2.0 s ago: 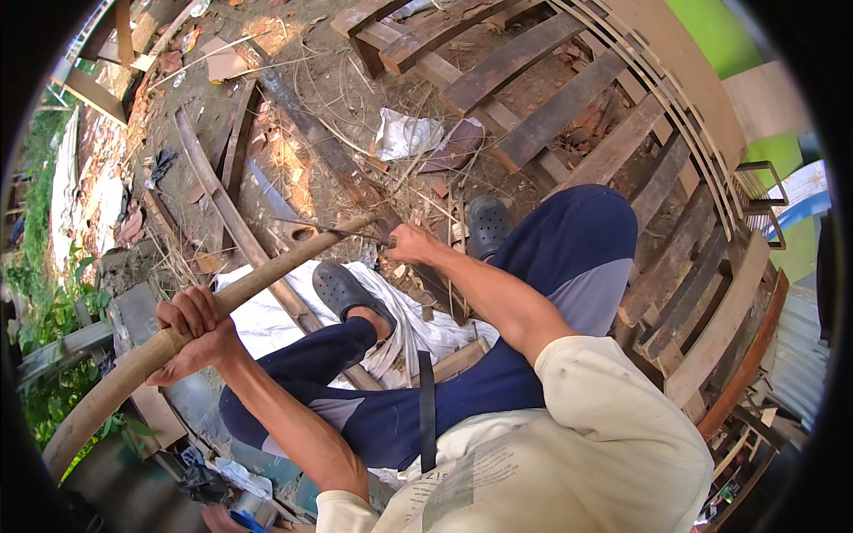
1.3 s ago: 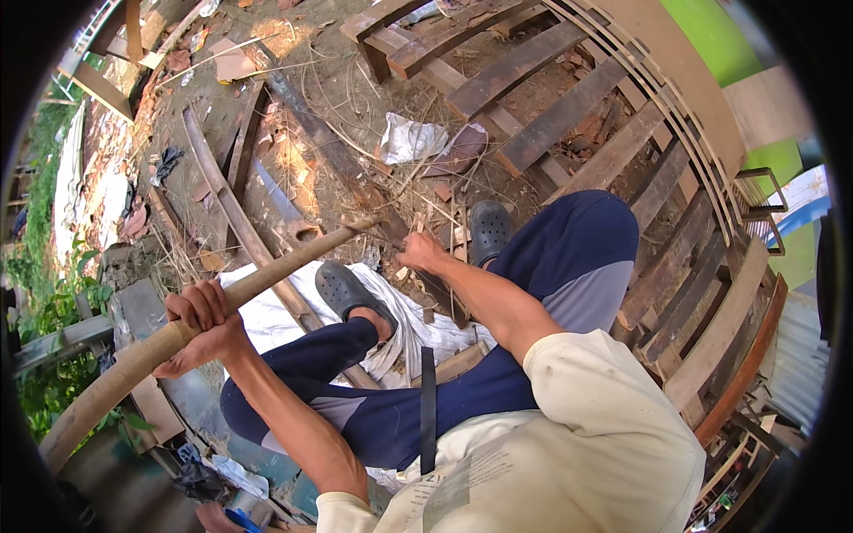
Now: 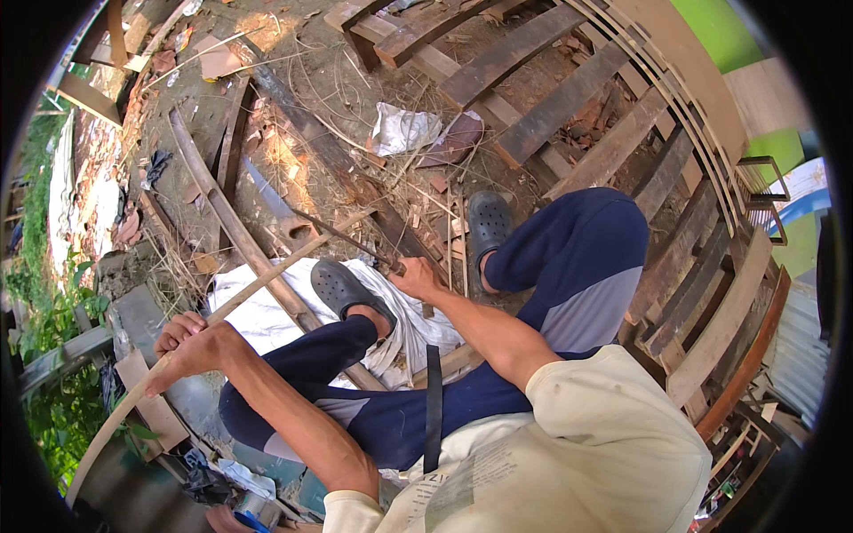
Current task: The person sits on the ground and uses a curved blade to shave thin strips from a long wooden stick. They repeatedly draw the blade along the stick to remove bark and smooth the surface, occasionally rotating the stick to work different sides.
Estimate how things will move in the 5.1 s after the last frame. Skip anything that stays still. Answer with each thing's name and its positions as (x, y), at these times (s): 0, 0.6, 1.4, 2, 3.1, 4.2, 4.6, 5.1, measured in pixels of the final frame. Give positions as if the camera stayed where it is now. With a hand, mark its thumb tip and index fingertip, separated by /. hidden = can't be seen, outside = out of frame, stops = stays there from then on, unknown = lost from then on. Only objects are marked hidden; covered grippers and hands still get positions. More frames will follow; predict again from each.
long curved knife: (349, 240) (368, 234) (353, 229) (369, 226) (321, 229) (379, 220) (343, 234) (278, 246)
left hand: (150, 403)/(172, 346) (153, 408)/(177, 346) (140, 400)/(172, 342) (145, 400)/(172, 340) (141, 395)/(167, 343) (135, 378)/(167, 333) (128, 353)/(158, 324) (128, 353)/(157, 323)
right hand: (392, 275)/(401, 268) (401, 269)/(413, 264) (389, 258)/(401, 255) (396, 262)/(409, 262) (363, 272)/(373, 270) (408, 260)/(419, 260) (384, 265)/(391, 261) (338, 278)/(348, 275)

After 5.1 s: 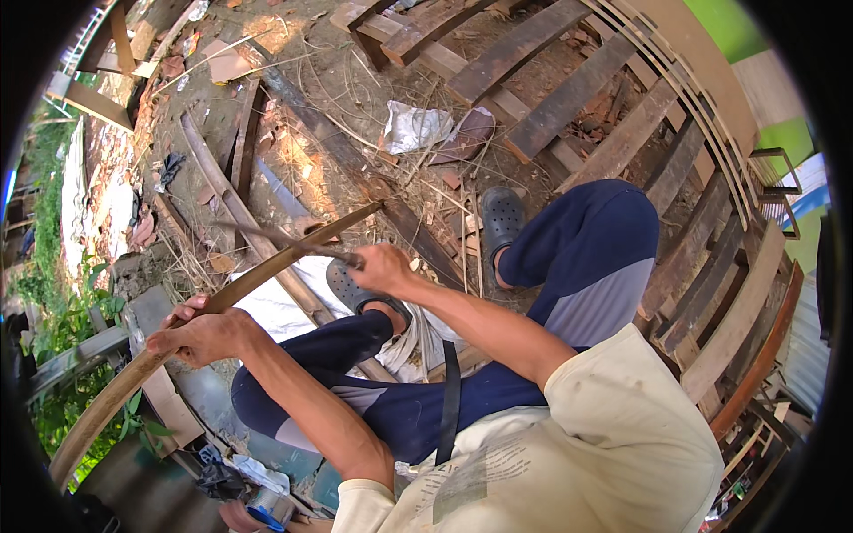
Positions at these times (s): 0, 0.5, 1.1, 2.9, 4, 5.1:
long curved knife: (293, 243) (238, 270) (257, 271) (348, 235) (336, 228) (366, 210)
left hand: (143, 348)/(172, 318) (140, 335)/(171, 310) (143, 339)/(170, 316) (142, 342)/(171, 316) (147, 356)/(182, 314) (153, 364)/(191, 324)
right hand: (354, 274)/(363, 271) (316, 285)/(330, 280) (336, 283)/(347, 279) (388, 263)/(398, 261) (373, 259)/(383, 258) (411, 239)/(420, 235)

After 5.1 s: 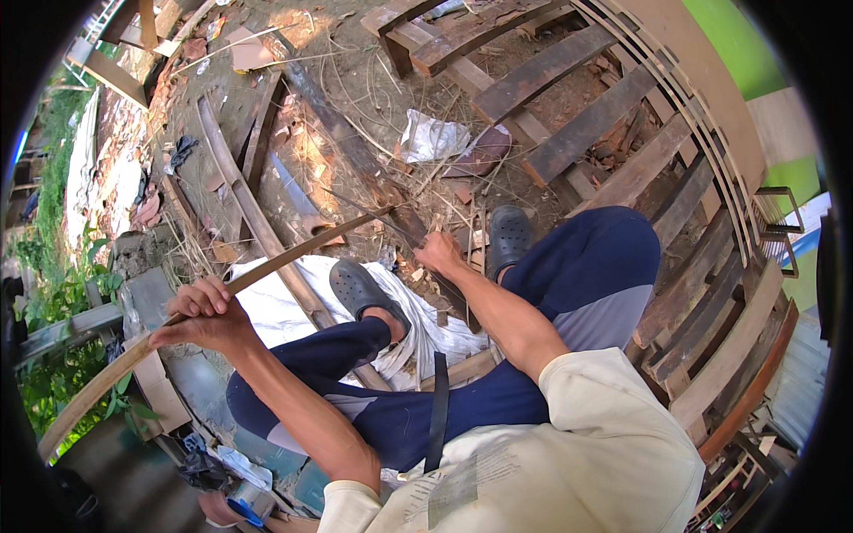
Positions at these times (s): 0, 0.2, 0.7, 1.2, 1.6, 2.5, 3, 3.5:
long bamboo stick: (236, 285) (235, 285) (236, 283) (147, 323) (149, 375) (207, 318) (212, 309) hidden
long curved knife: (376, 216) (343, 225) (362, 226) (426, 222) (361, 153) (260, 276) (274, 248) (281, 247)
left hand: (151, 350)/(195, 314) (149, 348)/(191, 314) (148, 343)/(191, 309) (110, 373)/(107, 308) (93, 445)/(110, 404) (147, 406)/(177, 355) (147, 408)/(178, 355) unknown
right hand: (417, 249)/(426, 246) (394, 257)/(402, 252) (404, 258)/(410, 252) (451, 254)/(459, 248) (415, 196)/(430, 190) (345, 313)/(358, 299) (346, 292)/(359, 280) (353, 286)/(368, 272)

